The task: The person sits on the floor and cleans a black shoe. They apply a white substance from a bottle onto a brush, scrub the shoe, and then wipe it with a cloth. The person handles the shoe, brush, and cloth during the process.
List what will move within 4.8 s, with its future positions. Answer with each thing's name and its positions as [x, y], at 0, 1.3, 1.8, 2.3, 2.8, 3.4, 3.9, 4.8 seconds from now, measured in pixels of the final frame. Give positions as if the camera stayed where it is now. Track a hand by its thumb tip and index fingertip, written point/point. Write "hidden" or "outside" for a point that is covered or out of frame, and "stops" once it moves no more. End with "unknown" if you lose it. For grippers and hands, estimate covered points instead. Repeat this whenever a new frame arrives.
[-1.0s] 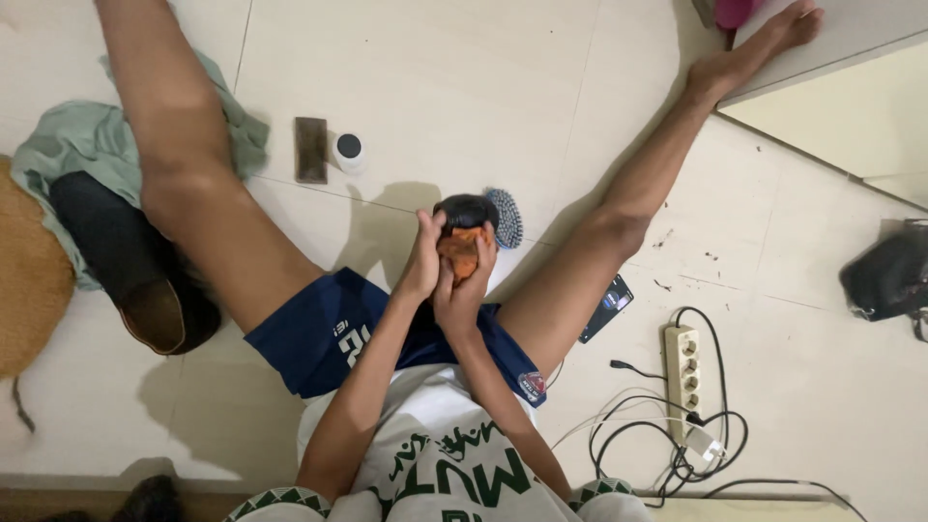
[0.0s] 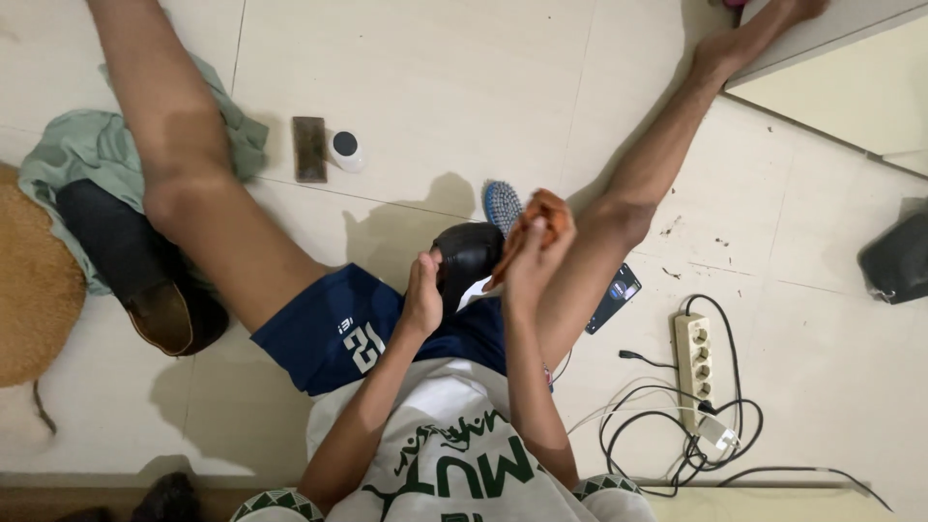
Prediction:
black leather shoe: [465, 257] [459, 258] [450, 274] [423, 296] [394, 303] [403, 295] [419, 261] [414, 249]
orange cloth: [534, 232] [482, 317] [584, 403] [575, 394] stops
blue and white scrub brush: [502, 207] [502, 207] [502, 207] [502, 207] [504, 212] [495, 256] [493, 286] [475, 282]
left hand: [416, 260]/[452, 252] [420, 289]/[481, 264] [368, 277]/[456, 292] [367, 271]/[410, 307] [290, 286]/[371, 314] [293, 299]/[378, 320] [353, 316]/[392, 309] [404, 247]/[409, 288]
right hand: [526, 219]/[547, 199] [476, 324]/[473, 292] [579, 369]/[589, 368] [556, 285]/[598, 269] [487, 232]/[527, 217] [496, 291]/[516, 258] [516, 299]/[506, 270] [494, 294]/[472, 277]

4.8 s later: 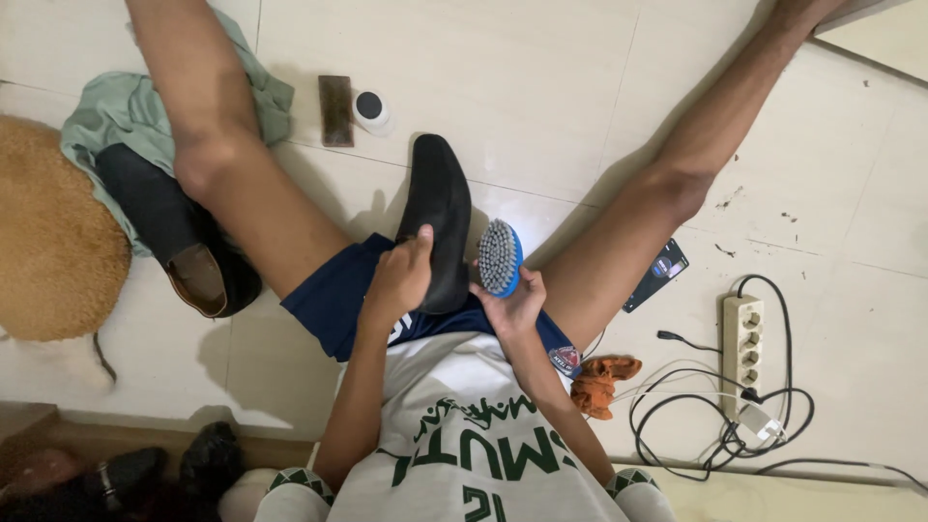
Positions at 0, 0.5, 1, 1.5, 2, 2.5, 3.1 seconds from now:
black leather shoe: [438, 220] [438, 209] [458, 193] [454, 194] [450, 194] [445, 192] [454, 174]
blue and white scrub brush: [499, 258] [494, 249] [499, 201] [482, 173] [471, 154] [460, 160] [448, 188]
left hand: [426, 219]/[433, 260] [396, 203]/[411, 227] [430, 167]/[462, 191] [427, 181]/[450, 194] [428, 187]/[444, 214] [428, 186]/[445, 207] [429, 191]/[458, 194]
right hand: [523, 269]/[501, 249] [506, 263]/[506, 234] [478, 225]/[506, 181] [459, 186]/[486, 153] [452, 170]/[474, 131] [442, 170]/[465, 143] [439, 202]/[460, 172]

